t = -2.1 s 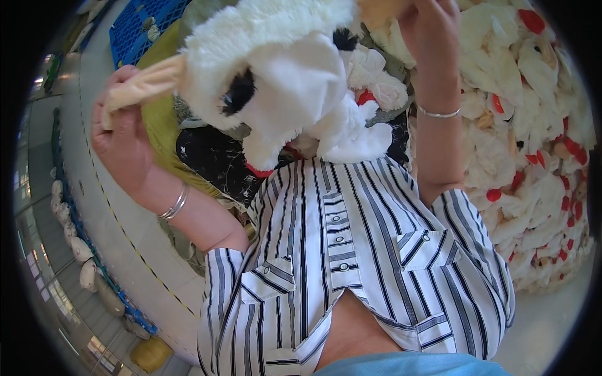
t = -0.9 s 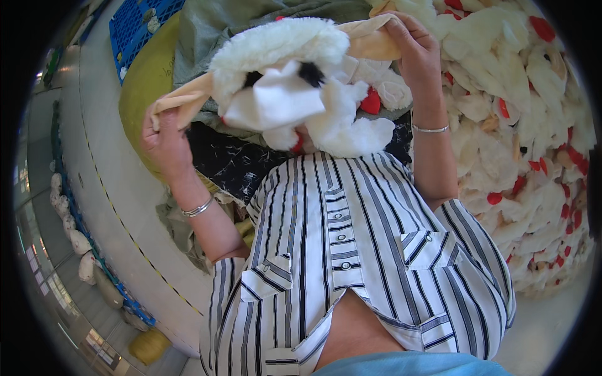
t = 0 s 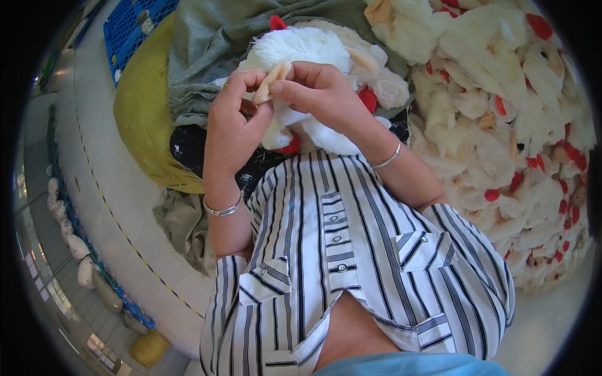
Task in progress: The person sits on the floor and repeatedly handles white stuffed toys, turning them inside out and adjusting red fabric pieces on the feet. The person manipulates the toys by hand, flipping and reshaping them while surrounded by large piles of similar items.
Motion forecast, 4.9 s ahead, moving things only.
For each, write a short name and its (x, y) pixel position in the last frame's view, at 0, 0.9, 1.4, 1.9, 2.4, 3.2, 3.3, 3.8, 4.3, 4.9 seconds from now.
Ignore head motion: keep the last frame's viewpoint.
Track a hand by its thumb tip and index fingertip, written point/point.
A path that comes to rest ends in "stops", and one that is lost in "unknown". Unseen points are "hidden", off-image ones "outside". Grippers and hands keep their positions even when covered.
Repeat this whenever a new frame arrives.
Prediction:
white plush lamb skin with red feet: (301, 55) (302, 91) (304, 87) (297, 86) (285, 86) (321, 73) (318, 73) (313, 71) (332, 59) (339, 50)
left hand: (272, 99)/(265, 82) (187, 95)/(194, 83) (276, 69)/(246, 32) (241, 52)/(251, 49) (243, 53)/(249, 54) (294, 50)/(285, 39) (303, 58)/(289, 40) (306, 38)/(305, 34) (322, 12)/(318, 11) outside
right hand: (279, 85)/(283, 95) (329, 61)/(320, 49) (341, 12)/(327, 21) (323, 60)/(314, 57) (285, 105)/(282, 90) (338, 53)/(336, 47) (338, 60)/(338, 53) (332, 74)/(331, 72) (347, 32)/(334, 27) (342, 7)/(337, 4)

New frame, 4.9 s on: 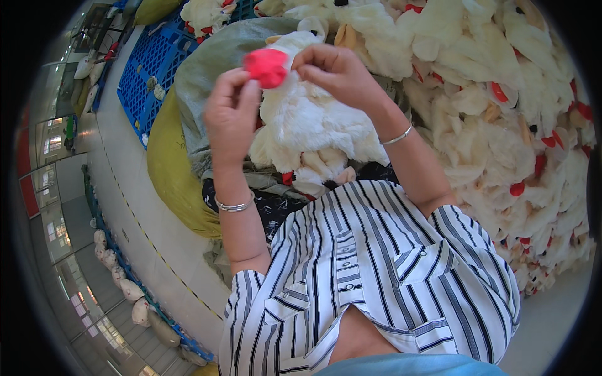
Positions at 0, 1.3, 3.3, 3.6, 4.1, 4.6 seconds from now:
white plush lamb skin with red feet: (310, 113) (295, 116) hidden hidden hidden hidden
white plush lamb skin with red feet: hidden hidden (293, 123) (287, 126) (246, 79) (298, 96)
left hand: (253, 84)/(251, 79) (271, 74)/(272, 66) (193, 88)/(202, 79) (201, 87)/(210, 79) (230, 88)/(242, 73) (278, 110)/(289, 87)
right hand: (300, 73)/(297, 71) (276, 73)/(279, 66) (369, 22)/(363, 20) (301, 130)/(308, 112) (307, 33)/(301, 22) (318, 114)/(315, 103)

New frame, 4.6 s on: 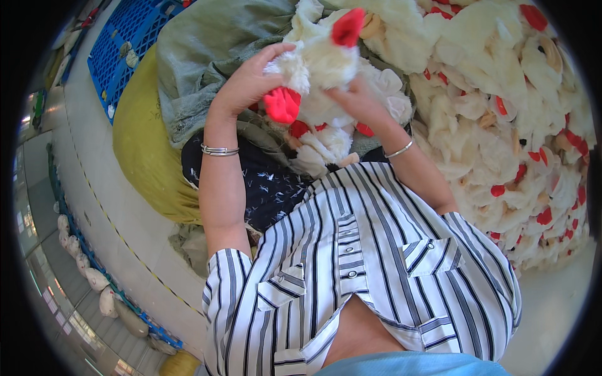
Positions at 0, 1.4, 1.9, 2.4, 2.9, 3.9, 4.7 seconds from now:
white plush lamb skin with red feet: (318, 64) (318, 70) (319, 65) (303, 62) (309, 72) (298, 105) (285, 80)
left hand: (279, 77)/(294, 54) (283, 69)/(283, 68) (227, 43)/(229, 33) (180, 59)/(178, 50) (183, 46)/(195, 59) (280, 47)/(285, 52) (240, 47)/(256, 46)
right hand: (323, 88)/(320, 76) (361, 55)/(348, 46) (410, 28)/(396, 24) (513, 61)/(510, 22) (392, 29)/(377, 30) (291, 73)/(292, 61) (337, 27)/(330, 42)

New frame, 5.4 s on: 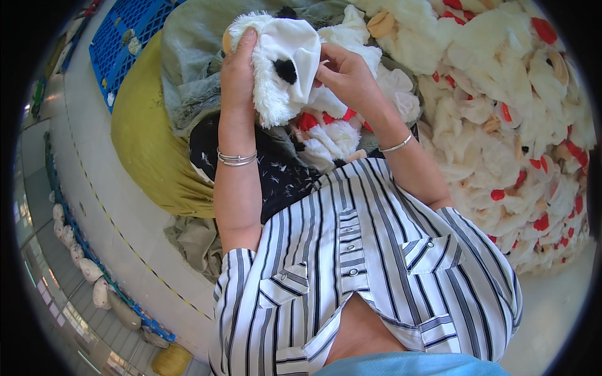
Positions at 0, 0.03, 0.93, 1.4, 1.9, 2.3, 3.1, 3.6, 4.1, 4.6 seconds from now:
white plush lamb skin with red feet: (292, 66) (291, 66) (284, 76) (286, 83) hidden hidden hidden hidden hidden hidden
white plush lamb skin with red feet: (399, 92) (399, 92) (399, 92) (399, 92) (399, 92) (333, 81) (316, 116) (319, 113) (322, 90) (339, 74)
left hand: (248, 32)/(264, 30) (248, 33)/(265, 30) (214, 35)/(233, 31) (249, 37)/(260, 33) (218, 35)/(229, 44) (231, 40)/(241, 48) (324, 70)/(322, 47) (325, 84)/(325, 64) (292, 82)/(286, 62) (317, 60)/(296, 24)
right hand: (311, 70)/(303, 60) (308, 72)/(301, 61) (296, 115)/(286, 83) (286, 114)/(280, 99) unknown

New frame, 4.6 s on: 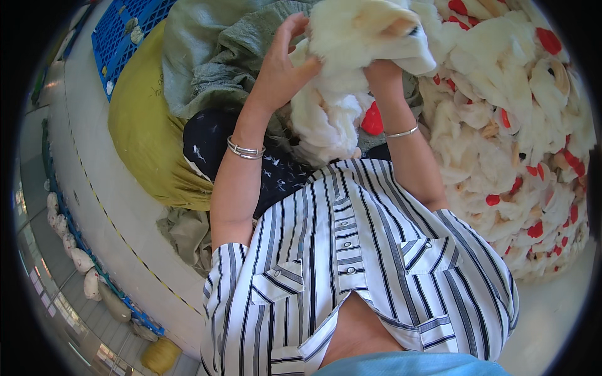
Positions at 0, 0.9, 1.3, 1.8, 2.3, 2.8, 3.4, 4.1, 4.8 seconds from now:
white plush lamb skin with red feet: (343, 66) (315, 87) (308, 68) (323, 70) (322, 73) (324, 73) (311, 72) (302, 66) (321, 58)
left hand: (320, 55)/(301, 19) (265, 45)/(268, 31) (169, 42)/(177, 36) (170, 43)/(173, 48) (289, 35)/(297, 39) (296, 46)/(310, 51) (270, 32)/(288, 30) (267, 30)/(284, 26) (267, 32)/(274, 32)
right hand: (350, 47)/(357, 29) (336, 52)/(334, 39) (415, 21)/(410, 28) (426, 14)/(418, 22) (340, 6)/(337, 3) (350, 18)/(351, 18) (342, 22)/(340, 45) (312, 69)/(308, 56) (421, 34)/(398, 32)

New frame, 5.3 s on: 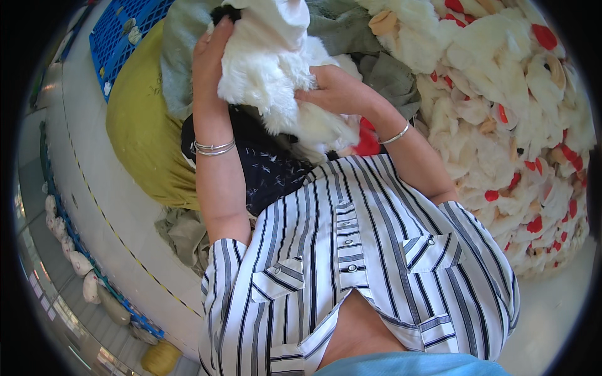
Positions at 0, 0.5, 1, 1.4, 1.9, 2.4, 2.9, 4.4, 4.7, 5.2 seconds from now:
white plush lamb skin with red feet: hidden (340, 90) (318, 83) (340, 33) (281, 54) (316, 44) (323, 34) (296, 64) (285, 66) (289, 66)
left hand: (227, 24)/(242, 17) (228, 24)/(247, 17) (252, 29)/(266, 25) (286, 59)/(283, 41) (278, 58)/(271, 33) (229, 37)/(235, 24) (252, 25)/(279, 24) (234, 25)/(254, 20) (255, 34)/(258, 25) (270, 39)/(285, 40)
right hand: (299, 92)/(305, 84) (519, 28)/(499, 13) (336, 80)/(335, 77) (446, 24)/(424, 10) (318, 62)/(321, 30) (437, 5)/outside (312, 66)/(307, 57) (342, 40)/(335, 39) (313, 64)/(304, 51) (289, 77)/(293, 41)

